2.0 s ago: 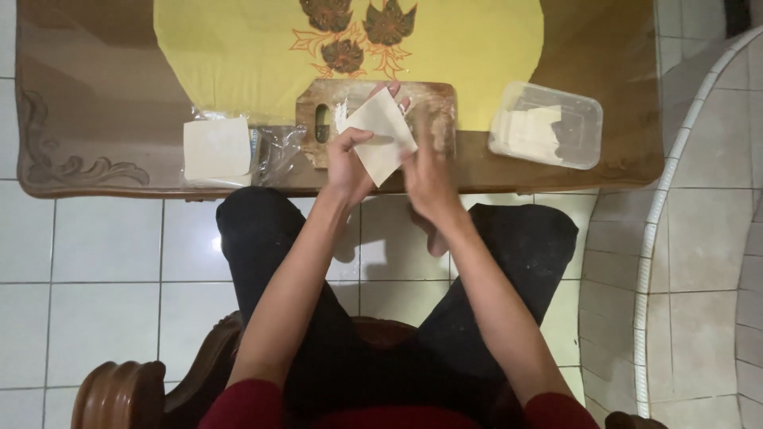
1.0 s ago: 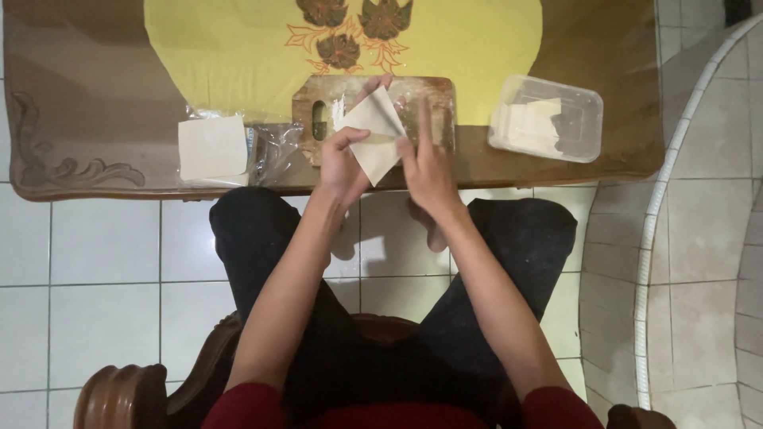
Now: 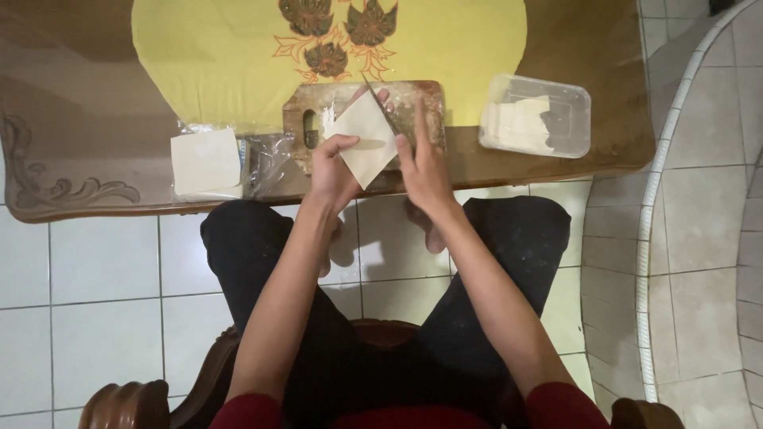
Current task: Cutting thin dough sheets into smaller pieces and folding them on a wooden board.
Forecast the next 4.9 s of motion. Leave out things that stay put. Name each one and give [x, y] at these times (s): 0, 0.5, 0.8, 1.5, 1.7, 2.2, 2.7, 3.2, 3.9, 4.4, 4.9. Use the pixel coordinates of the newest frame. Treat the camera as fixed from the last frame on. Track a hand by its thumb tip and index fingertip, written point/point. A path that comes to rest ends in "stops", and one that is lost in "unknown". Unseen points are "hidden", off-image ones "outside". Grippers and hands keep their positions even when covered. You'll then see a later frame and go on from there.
square dough sheet: [365, 138] [363, 138] [351, 156] [351, 119] [354, 121] [363, 126] [364, 131] [356, 128] [357, 126] [365, 132] [392, 123]
black-handled knife: [392, 127] [413, 119] [392, 139] [352, 137] [354, 131] [383, 113] [389, 119] [366, 129] [376, 147] [414, 124] [453, 100]
left hand: [360, 130]/[379, 115] [354, 123]/[372, 83] [323, 107]/[343, 81] [356, 142]/[348, 141] [359, 136]/[365, 134] [364, 137]/[376, 126] [366, 134]/[359, 86] [356, 130]/[367, 115] [359, 106]/[362, 80] [363, 131]/[357, 81] [385, 138]/[374, 88]
right hand: [398, 129]/[417, 90] [379, 136]/[396, 124] [362, 179]/[398, 119] [351, 143]/[383, 90] [362, 140]/[381, 92] [388, 116]/[420, 73] [391, 121]/[420, 80] [372, 133]/[402, 87] [373, 147]/[400, 101] [411, 116]/[442, 83] [419, 116]/[474, 71]

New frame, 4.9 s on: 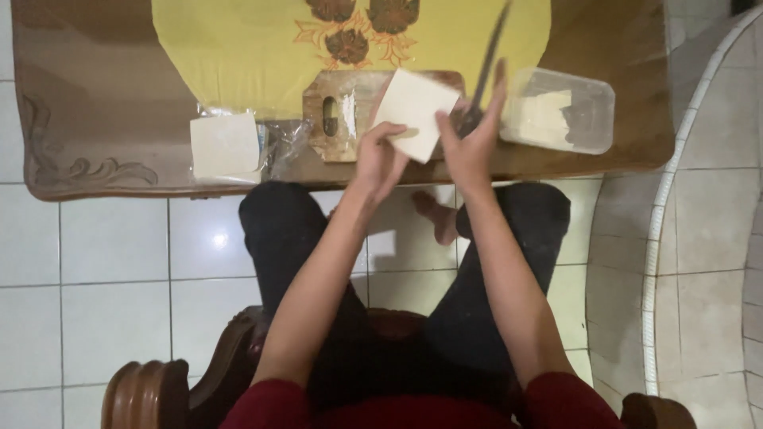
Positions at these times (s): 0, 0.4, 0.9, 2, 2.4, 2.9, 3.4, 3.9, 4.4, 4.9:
square dough sheet: [416, 114] [409, 125] [404, 117] [388, 116] [388, 120] [388, 118] [390, 119] [379, 111] stops
black-handled knife: [479, 93] [414, 143] [424, 139] [406, 121] [420, 107] [420, 111] [409, 118] [398, 125] [388, 132] hidden
left hand: [409, 129]/[398, 79] [388, 103]/[411, 94] [396, 129]/[402, 82] [392, 138]/[394, 109] [387, 137]/[393, 101] [390, 136]/[397, 103] [391, 125]/[396, 86] [381, 115]/[385, 78] [382, 115]/[389, 91] [382, 109]/[382, 78]
right hand: [443, 108]/[503, 63] [401, 149]/[432, 85] [439, 141]/[458, 93] [412, 126]/[435, 88] [431, 116]/[456, 84] [431, 110]/[452, 74] [436, 119]/[456, 81] [419, 126]/[434, 87] [399, 148]/[412, 111] [418, 131]/[439, 96]

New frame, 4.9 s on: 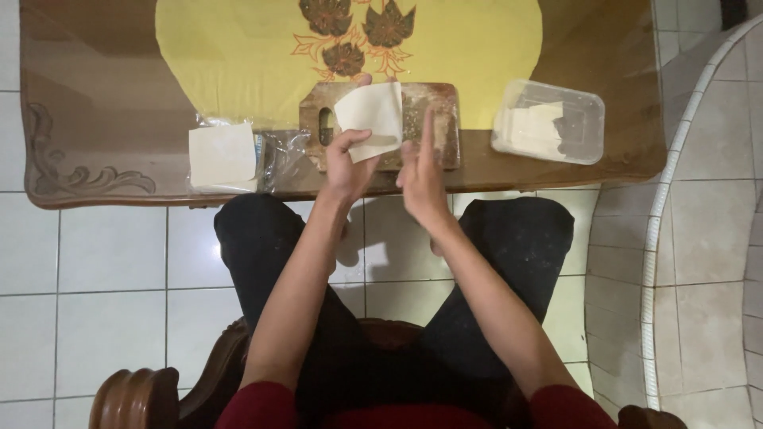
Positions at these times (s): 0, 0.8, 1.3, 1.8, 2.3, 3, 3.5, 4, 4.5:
square dough sheet: [370, 120] [379, 123] [379, 123] [374, 121] [372, 121] [371, 122] [367, 135] [366, 141] [377, 123]
black-handled knife: hidden hidden [390, 135] [396, 128] [401, 122] [385, 137] hidden hidden hidden
left hand: [373, 118]/[374, 89] [383, 126]/[384, 95] [382, 135]/[384, 105] [379, 141]/[377, 117] [377, 121]/[376, 90] [374, 134]/[379, 111] [373, 133]/[378, 103] [366, 137]/[368, 98] [380, 116]/[379, 80]
right hand: [409, 139]/[430, 106] [417, 133]/[445, 96] [402, 143]/[428, 107] [399, 137]/[417, 104] [407, 132]/[431, 91] [395, 151]/[412, 115] [399, 159]/[417, 118] [407, 152]/[427, 120] [411, 133]/[429, 88]

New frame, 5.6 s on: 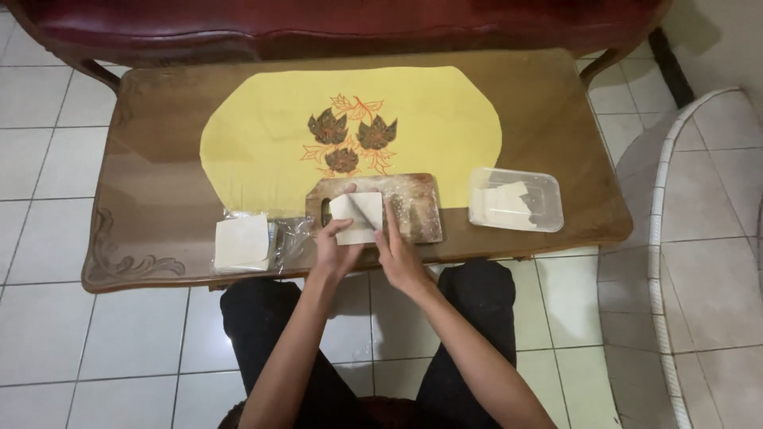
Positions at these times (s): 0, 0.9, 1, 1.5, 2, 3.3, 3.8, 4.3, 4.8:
square dough sheet: [356, 217] [356, 220] [354, 219] [356, 223] [355, 226] [367, 225] [355, 221] [369, 229] [366, 228]
left hand: [354, 222]/[352, 201] [352, 219]/[358, 189] [349, 223]/[354, 197] [350, 228]/[357, 207] [346, 223]/[359, 197] [364, 232]/[372, 227] [353, 216]/[368, 196] [366, 236]/[380, 221] [361, 234]/[373, 221]
right hand: [379, 230]/[387, 202] [377, 235]/[391, 205] [377, 226]/[394, 197] [371, 226]/[387, 199] [385, 204]/[404, 178] [367, 232]/[390, 199] [376, 223]/[394, 198] [365, 230]/[383, 204] [368, 220]/[391, 193]

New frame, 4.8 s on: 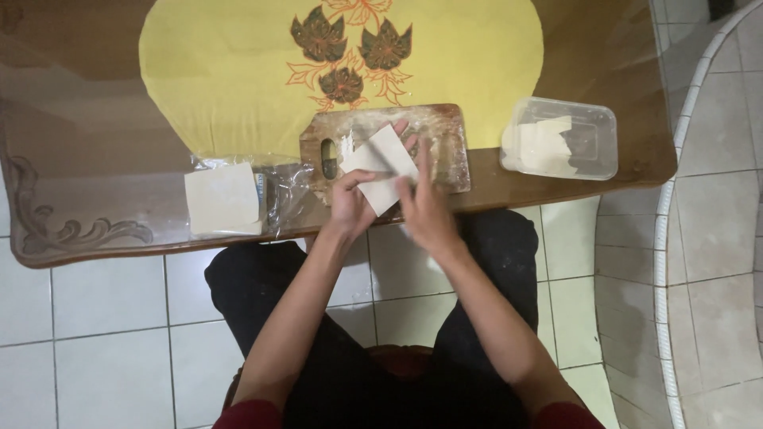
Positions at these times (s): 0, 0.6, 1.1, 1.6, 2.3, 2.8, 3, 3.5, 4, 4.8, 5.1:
square dough sheet: [379, 169] [377, 170] [373, 171] [370, 171] [372, 173] [391, 151] [386, 150] [378, 164] stops
black-handled knife: [391, 170] [393, 169] [401, 157] [400, 160] [437, 162] [459, 164] [445, 172] [378, 178] [397, 162] [379, 173] [378, 175]
left hand: [374, 177]/[386, 160] [370, 175]/[386, 153] [373, 173]/[397, 127] [369, 171]/[392, 125] [360, 156]/[379, 117] [337, 152]/[379, 129] [367, 170]/[383, 131] [374, 179]/[393, 150] [372, 181]/[384, 165] [378, 170]/[393, 144] [380, 176]/[394, 155]
right hand: [397, 169]/[423, 128] [396, 167]/[422, 124] [407, 166]/[437, 126] [414, 155]/[444, 116] [403, 183]/[450, 136] [410, 168]/[441, 152] [396, 182]/[434, 154] [389, 183]/[407, 143] [406, 165]/[426, 123] [389, 180]/[407, 139] [384, 175]/[406, 131]

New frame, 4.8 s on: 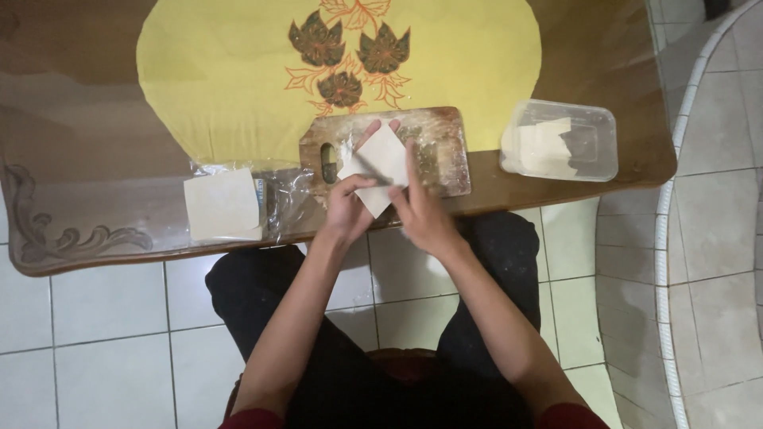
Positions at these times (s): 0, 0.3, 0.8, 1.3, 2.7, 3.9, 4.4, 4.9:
black-handled knife: [380, 178] [380, 180] [407, 162] [384, 182] [402, 169] [380, 182] [390, 182] [403, 159]
left hand: [379, 175]/[393, 148] [381, 180]/[394, 159] [384, 174]/[396, 155] [379, 182]/[387, 157] [364, 184]/[374, 166] [369, 171]/[380, 140] [365, 184]/[378, 161] [362, 178]/[376, 152]
right hand: [390, 184]/[408, 143] [385, 180]/[407, 136] [409, 169]/[439, 128] [387, 190]/[418, 134] [412, 178]/[446, 131] [391, 194]/[417, 146] [393, 192]/[419, 142] [409, 173]/[440, 129]

